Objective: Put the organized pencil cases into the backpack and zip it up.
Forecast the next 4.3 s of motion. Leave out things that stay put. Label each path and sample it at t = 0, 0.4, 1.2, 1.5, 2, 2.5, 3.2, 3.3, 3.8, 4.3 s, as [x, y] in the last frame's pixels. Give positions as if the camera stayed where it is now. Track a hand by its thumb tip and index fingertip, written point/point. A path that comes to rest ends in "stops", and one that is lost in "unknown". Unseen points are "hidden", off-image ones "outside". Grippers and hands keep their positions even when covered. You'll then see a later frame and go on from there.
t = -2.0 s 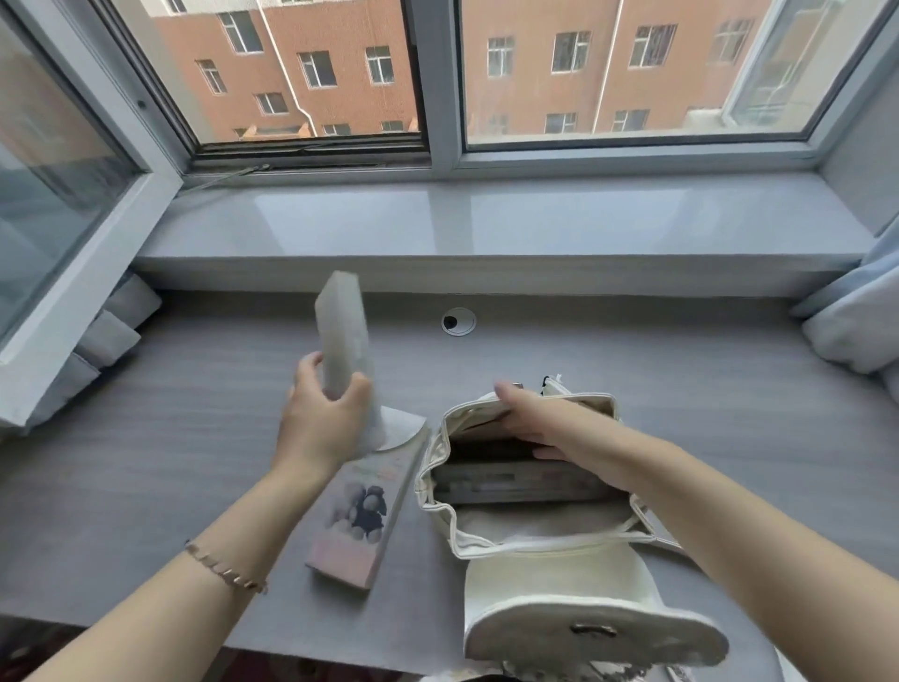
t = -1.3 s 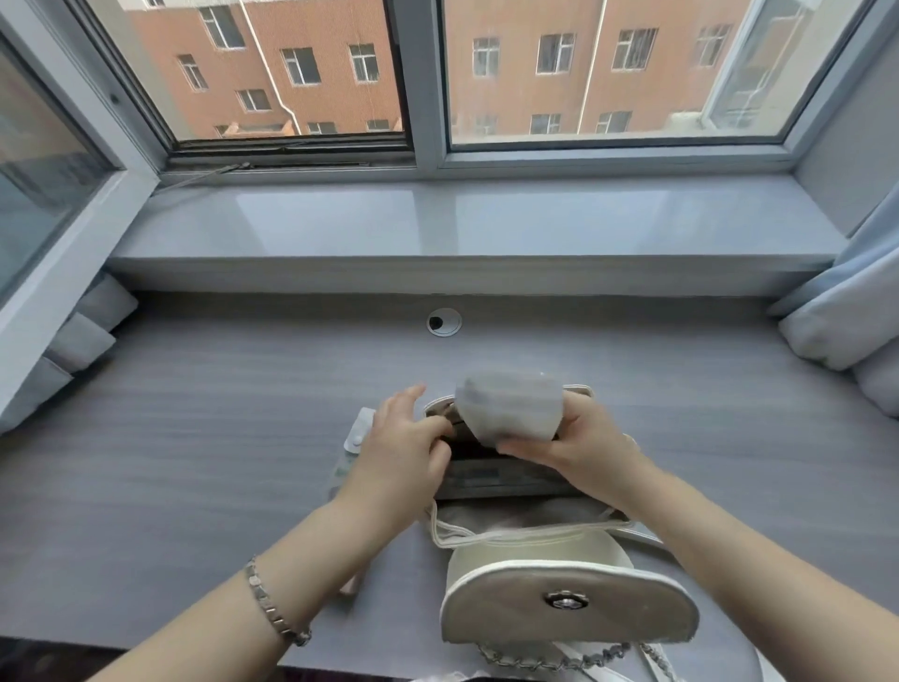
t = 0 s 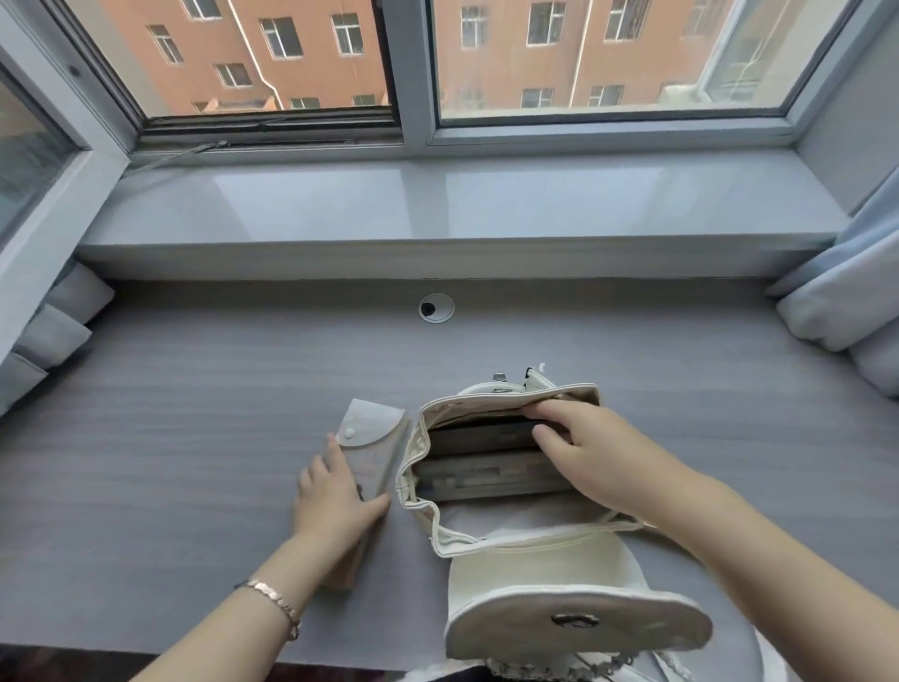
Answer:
pink illustrated pencil case with snap flap: [358, 485] [411, 400] [491, 501] [500, 463] [520, 444] [522, 438] [521, 448] [518, 443] [514, 432] [521, 455]
white quilted backpack: [527, 506] [538, 508] [548, 501] [543, 495] [543, 491] [545, 494] [552, 485] [548, 484] [547, 465] [557, 488]
left hand: [390, 492]/[326, 435] [435, 454]/[433, 316] [510, 541]/[559, 415] [523, 496]/[541, 410] [530, 474]/[567, 394] [544, 481]/[563, 416] [450, 483]/[446, 400] [451, 463]/[430, 404] [459, 503]/[440, 456] [460, 511]/[437, 512]
right hand: [533, 415]/[512, 406] [539, 393]/[517, 402] [582, 384]/[549, 378] [587, 407]/[584, 370] [598, 396]/[582, 390] [579, 383]/[558, 363] [503, 493]/[491, 394] [500, 483]/[490, 407] [535, 430]/[493, 384] [502, 498]/[490, 396]

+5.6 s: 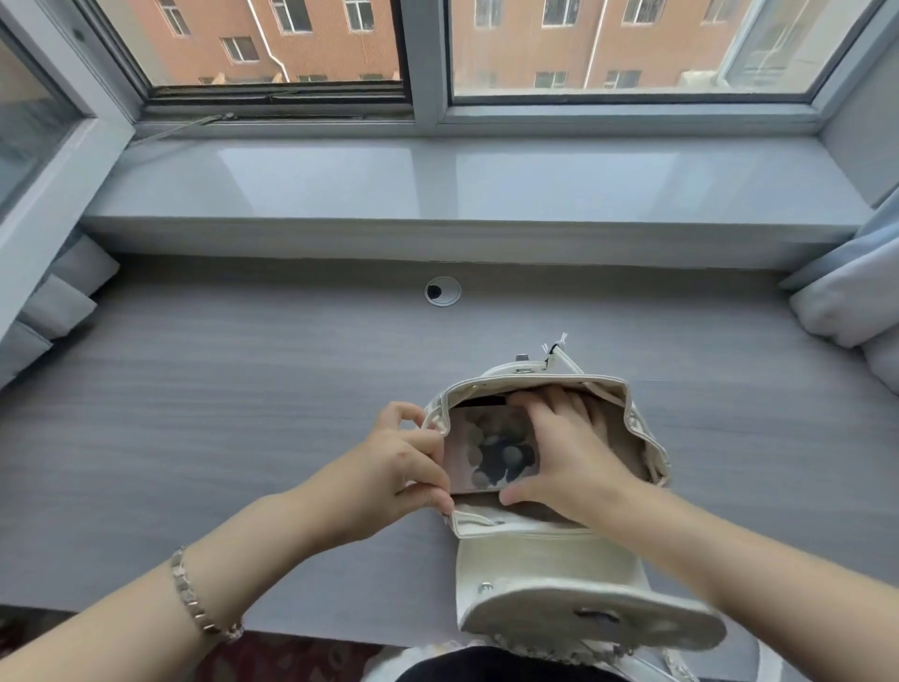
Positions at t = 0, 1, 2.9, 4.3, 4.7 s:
pink illustrated pencil case with snap flap: [523, 447] [540, 453] hidden hidden hidden
white quilted backpack: [551, 492] [550, 498] [549, 447] [546, 456] [541, 445]
left hand: [465, 494]/[450, 503] [471, 474]/[466, 419] [553, 474]/[579, 416] [602, 442]/[592, 438] [639, 487]/[625, 480]
right hand: [492, 489]/[500, 390] [508, 338]/[525, 368] [558, 507]/[589, 556] [552, 465]/[570, 467] [558, 483]/[575, 510]

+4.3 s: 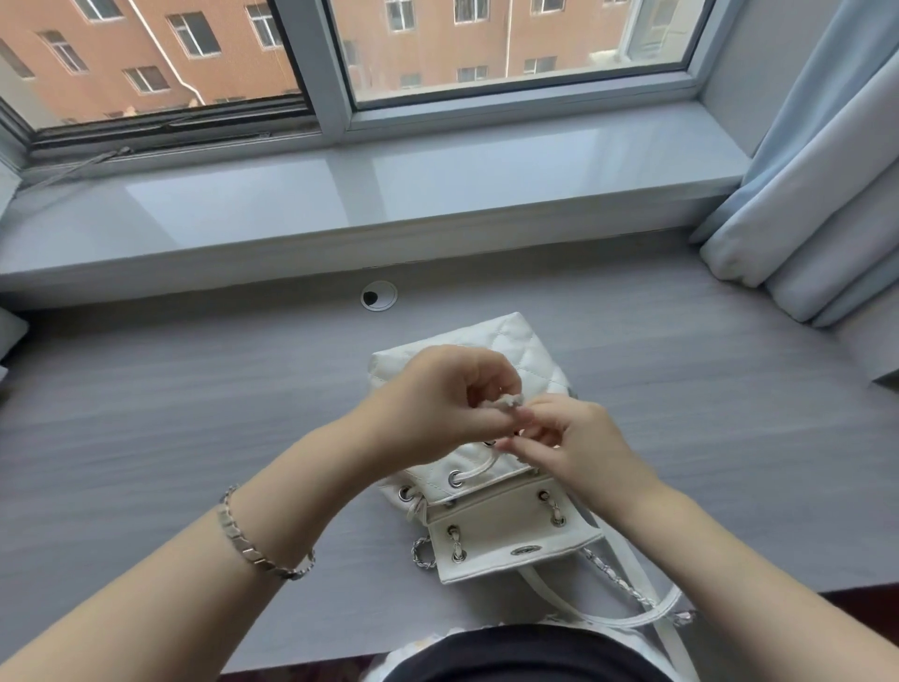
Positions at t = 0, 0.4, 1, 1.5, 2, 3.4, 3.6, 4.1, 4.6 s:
white quilted backpack: [478, 436] [477, 427] [476, 427] [478, 422] [473, 414] [471, 409] [476, 411] [486, 390] [725, 195]
left hand: [525, 413]/[507, 411] [568, 448]/[553, 444] [508, 442]/[485, 406] [481, 430]/[486, 414] [501, 411]/[483, 411] [500, 406]/[488, 415] [468, 429]/[416, 352] [445, 380]/[410, 390] [674, 235]/[573, 224]
right hand: [492, 444]/[504, 443] [505, 461]/[519, 482] [489, 439]/[507, 429] [521, 515]/[529, 515] [489, 432]/[498, 394] [482, 425]/[498, 456] [537, 401]/[543, 411] [552, 359]/[537, 369] [857, 176]/[822, 171]

